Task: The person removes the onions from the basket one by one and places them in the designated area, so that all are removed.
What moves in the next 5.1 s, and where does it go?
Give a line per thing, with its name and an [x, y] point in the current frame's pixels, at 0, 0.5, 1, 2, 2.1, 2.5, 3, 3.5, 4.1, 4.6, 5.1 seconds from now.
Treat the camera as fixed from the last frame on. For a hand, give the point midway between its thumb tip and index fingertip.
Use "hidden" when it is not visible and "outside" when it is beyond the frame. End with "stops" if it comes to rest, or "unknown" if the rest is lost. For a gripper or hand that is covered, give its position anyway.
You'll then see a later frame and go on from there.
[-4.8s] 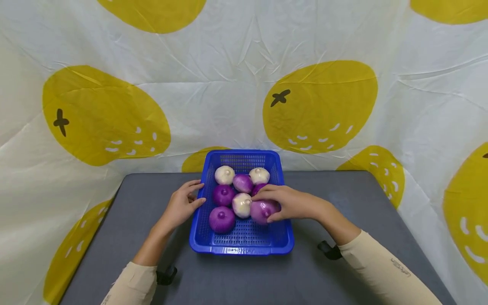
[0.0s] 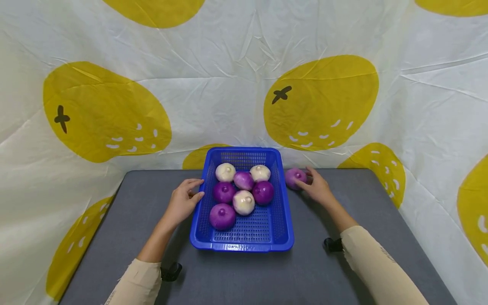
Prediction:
dark purple onion: [263, 192] [263, 192] [263, 192] [263, 192] [263, 192] [263, 192] [260, 194] [260, 194] [261, 188] [274, 179] [297, 172]
right hand: [307, 174] [310, 168] [299, 163] [265, 177] [262, 180] [260, 190] [263, 196] [264, 196] [263, 190] [276, 180] [300, 171]

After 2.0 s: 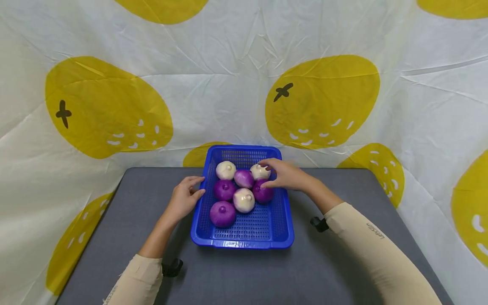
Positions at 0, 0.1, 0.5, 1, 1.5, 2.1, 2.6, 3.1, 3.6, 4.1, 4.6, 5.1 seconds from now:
dark purple onion: [263, 191] [263, 191] [263, 191] [260, 192] [260, 192] [261, 186] [274, 178] [297, 171] [313, 165] [319, 170] [318, 175] [317, 177]
right hand: [265, 176] [262, 179] [260, 188] [263, 194] [264, 195] [263, 188] [276, 179] [300, 170] [317, 165] [325, 168] [324, 173] [322, 175]

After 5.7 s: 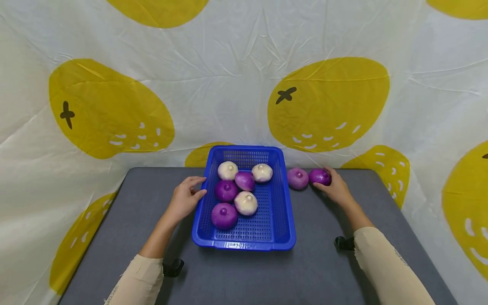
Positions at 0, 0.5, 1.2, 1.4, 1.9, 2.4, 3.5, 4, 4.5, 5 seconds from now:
white onion with purple underside: [246, 202] [246, 202] [246, 202] [246, 202] [246, 202] [246, 202] [246, 202] [246, 203] [249, 205] [251, 212]
right hand: [326, 175] [327, 175] [330, 170] [325, 165] [300, 163] [276, 172] [248, 197] [246, 201] [246, 206] [247, 214]

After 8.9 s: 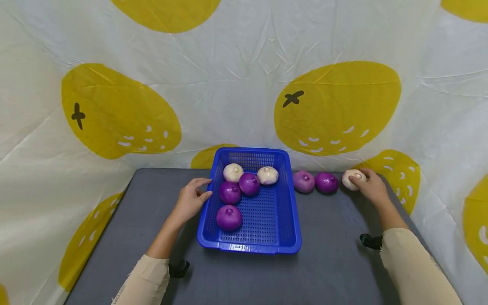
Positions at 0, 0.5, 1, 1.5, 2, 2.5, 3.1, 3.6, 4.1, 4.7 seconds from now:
right hand: [363, 172] [361, 172] [361, 174] [361, 174] [362, 175] [369, 170] [347, 159] [317, 158] [281, 162] unknown

